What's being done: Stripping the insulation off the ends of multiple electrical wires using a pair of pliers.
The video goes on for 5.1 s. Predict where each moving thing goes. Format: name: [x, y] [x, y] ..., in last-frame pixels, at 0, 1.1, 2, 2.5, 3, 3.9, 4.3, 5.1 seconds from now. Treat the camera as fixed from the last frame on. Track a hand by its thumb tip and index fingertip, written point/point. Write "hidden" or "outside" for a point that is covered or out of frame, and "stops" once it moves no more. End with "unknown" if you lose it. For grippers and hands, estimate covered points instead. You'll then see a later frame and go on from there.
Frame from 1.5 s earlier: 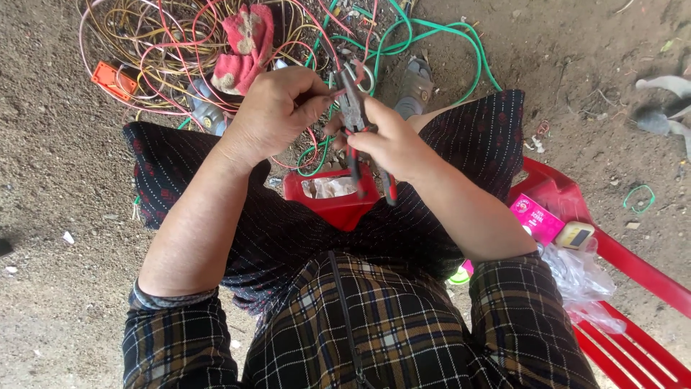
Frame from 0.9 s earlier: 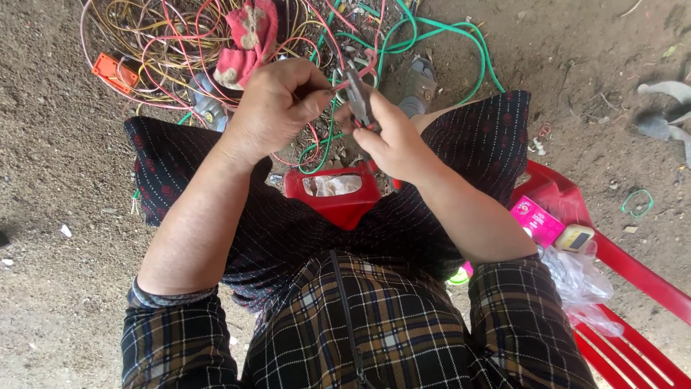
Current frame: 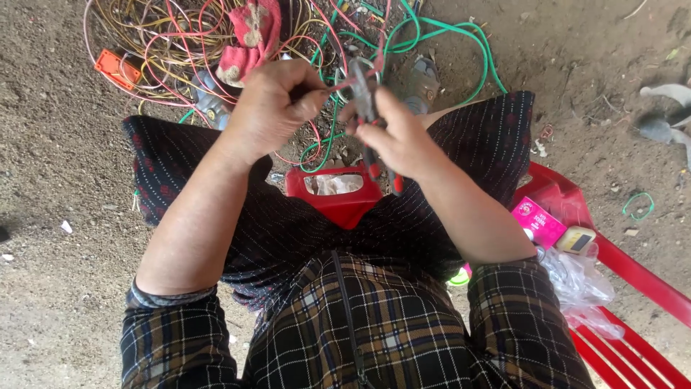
pliers with red and black handles: [368, 117] [369, 108] [361, 115] [382, 105] [375, 110] [367, 117] [380, 106] [374, 111]
pink electrical wire: [344, 84] [353, 71] [347, 81] [360, 75] [354, 86] [350, 83] [357, 80] [356, 78]
left hand: [321, 97]/[321, 101] [331, 77]/[340, 78] [333, 91]/[331, 90] [337, 100]/[342, 107] [346, 110]/[332, 110] [345, 97]/[335, 102] [343, 103]/[344, 111] [342, 94]/[343, 104]
right hand: [360, 126]/[346, 88] [357, 111]/[351, 72] [351, 124]/[338, 89] [371, 109]/[361, 61] [364, 116]/[352, 75] [358, 128]/[342, 91] [368, 114]/[356, 65] [362, 120]/[349, 80]

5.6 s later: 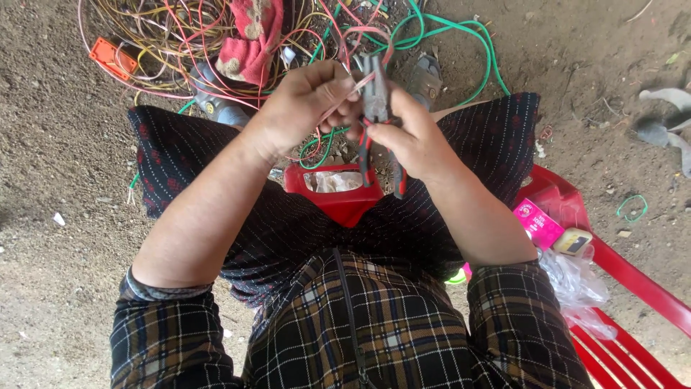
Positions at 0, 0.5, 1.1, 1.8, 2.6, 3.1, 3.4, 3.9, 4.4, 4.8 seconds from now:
pliers with red and black handles: [378, 117] [378, 112] [380, 109] [370, 109] [381, 111] [383, 108] [387, 108] [376, 112] [370, 118] [399, 104]
left hand: [352, 85]/[350, 100] [355, 101]/[350, 106] [349, 88]/[344, 85] [347, 87]/[343, 87] [351, 87]/[346, 90] [348, 88]/[343, 90] [343, 90]/[340, 92] [344, 90]/[341, 92] [344, 86]/[336, 93] [346, 96]/[352, 105]
right hand: [369, 125]/[355, 90] [368, 121]/[357, 87] [365, 119]/[355, 91] [358, 118]/[362, 66] [374, 119]/[359, 72] [375, 116]/[358, 83] [375, 116]/[363, 75] [362, 121]/[355, 77] [365, 131]/[352, 95] [387, 108]/[370, 85]

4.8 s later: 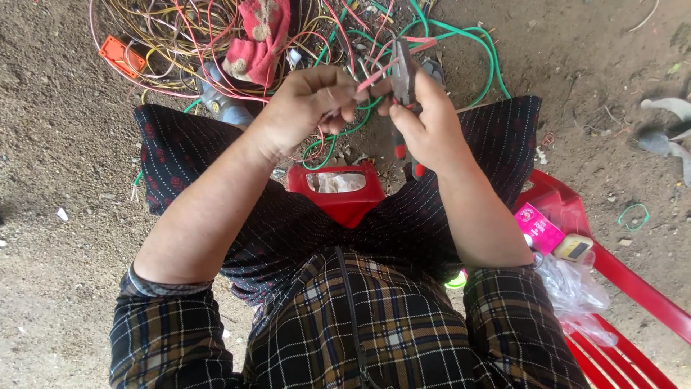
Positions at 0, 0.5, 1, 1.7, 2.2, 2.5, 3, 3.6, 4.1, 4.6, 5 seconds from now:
pliers with red and black handles: [405, 100] [391, 107] [417, 88] [483, 68] [474, 86] [483, 105] [477, 93] [455, 75] [446, 76] [444, 89] [426, 93]
pink electrical wire: [374, 78] [368, 74] [375, 75] outside [362, 140] [405, 143] [439, 108] [430, 92] [423, 73] [421, 70] [410, 75]
left hand: [354, 91]/[359, 100] [332, 75]/[339, 91] [367, 114]/[365, 124] [31, 223]/[37, 203] [130, 200]/[41, 209] [241, 291]/[244, 279] [429, 104]/[451, 138] [408, 100]/[430, 132] [414, 94]/[409, 92] [396, 88]/[409, 100] [392, 87]/[398, 87]
right hand: [394, 104]/[378, 81] [379, 120]/[365, 94] [404, 97]/[409, 42] [480, 72]/[495, 28] [463, 89]/[474, 43] [465, 110]/[471, 63] [452, 105]/[483, 53] [445, 81]/[461, 28] [436, 92]/[441, 41] [431, 100]/[431, 46] [416, 105]/[417, 56]

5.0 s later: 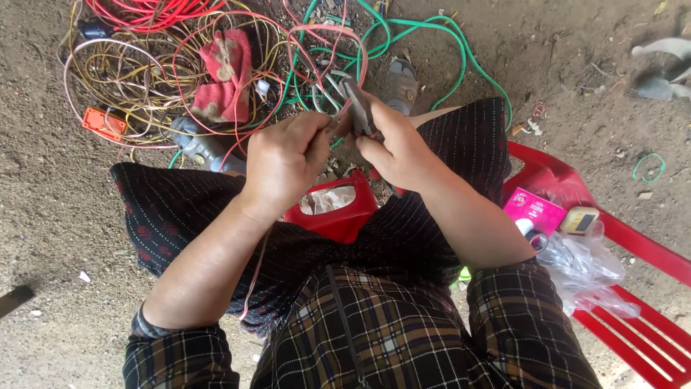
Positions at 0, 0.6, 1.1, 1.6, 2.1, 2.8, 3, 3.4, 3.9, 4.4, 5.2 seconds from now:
pliers with red and black handles: [364, 124] [360, 128] [359, 131] [365, 129] [362, 131] [358, 136] [356, 137] [349, 137] [359, 134] [349, 140] [346, 142]
pink electrical wire: [342, 111] [338, 109] [338, 107] [343, 107] [341, 107] [339, 108] [334, 115] [331, 115] [336, 112] [330, 114] [327, 117]
left hand: [327, 128]/[333, 126] [321, 128]/[331, 124] [326, 132]/[330, 128] [325, 137]/[328, 143] [324, 135]/[326, 144] [319, 136]/[320, 142] [312, 133]/[312, 134] [316, 137]/[320, 143] [323, 139]/[318, 149] [319, 138]/[314, 145] [305, 136]/[305, 144]
right hand: [359, 136]/[344, 93] [356, 139]/[339, 99] [353, 145]/[332, 108] [355, 141]/[338, 90] [353, 142]/[335, 92] [349, 146]/[334, 96] [347, 148]/[329, 100] [343, 147]/[329, 124] [350, 145]/[332, 98] [343, 154]/[325, 116] [339, 151]/[320, 108]

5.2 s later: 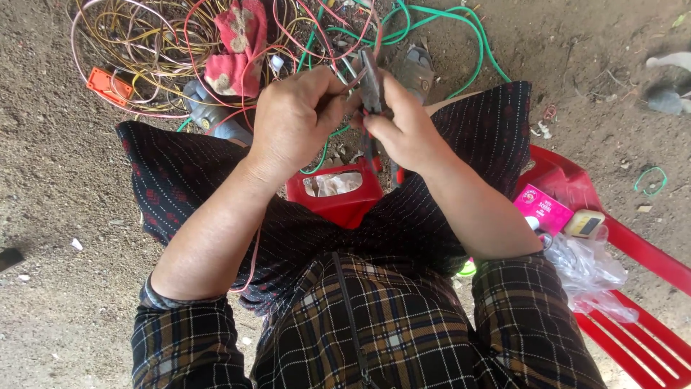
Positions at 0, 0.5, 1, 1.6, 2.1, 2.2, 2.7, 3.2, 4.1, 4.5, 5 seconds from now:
pliers with red and black handles: [374, 108] [367, 108] [385, 100] [372, 108] [376, 109] [385, 101] [376, 109] [366, 111] [376, 108] [368, 117] [361, 121]
pink electrical wire: [357, 79] [348, 81] [364, 72] [358, 77] [359, 77] [366, 74] [355, 84] [343, 87] [355, 81] [348, 85] [343, 87]
left hand: [333, 98]/[333, 104] [348, 95]/[339, 101] [351, 100]/[347, 101] [353, 99]/[342, 106] [352, 94]/[353, 102] [351, 98]/[354, 104] [351, 108]/[344, 107] [346, 99]/[330, 105] [332, 106]/[331, 110] [331, 106]/[337, 107] [331, 103]/[331, 102]
right hand: [366, 117]/[351, 69] [358, 121]/[350, 76] [376, 113]/[362, 66] [365, 122]/[351, 86] [367, 120]/[351, 77] [375, 115]/[358, 68] [367, 115]/[350, 76] [358, 123]/[346, 85] [366, 119]/[349, 72] [363, 131]/[339, 89] [357, 133]/[337, 96]

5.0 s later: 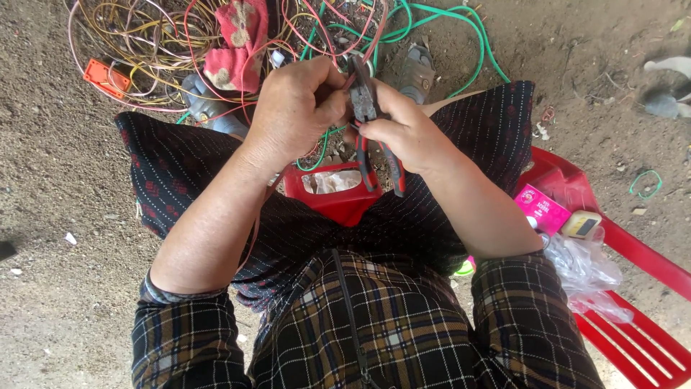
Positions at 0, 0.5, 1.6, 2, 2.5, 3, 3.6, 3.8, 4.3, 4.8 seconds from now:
pliers with red and black handles: [366, 117] [408, 80] [390, 93] [371, 105] [359, 109] [348, 111] [353, 104] [361, 97] [361, 87] [366, 89]
pink electrical wire: [349, 82] [358, 67] [352, 73] [360, 67] [341, 51] [341, 56] [354, 32] [335, 30] [346, 34] [348, 36]
green electrical wire: [410, 25] [410, 25] [410, 25] [410, 25] [421, 34] [433, 24] [410, 26] stops
left hand: [337, 98]/[337, 97] [311, 99]/[315, 104] [316, 99]/[319, 102] [370, 89]/[347, 76] [363, 82]/[344, 66] [356, 86]/[335, 69] [343, 65]/[322, 57] [346, 45]/[328, 46] [323, 39]/[323, 70] [330, 55]/[330, 71]
right hand: [361, 129]/[342, 91] [396, 97]/[381, 49] [378, 103]/[366, 67] [357, 118]/[366, 51] [443, 110]/[466, 47] [504, 32]/[507, 23] [433, 93]/[457, 10] [346, 144]/[376, 14] [344, 109]/outside [359, 109]/[362, 18]

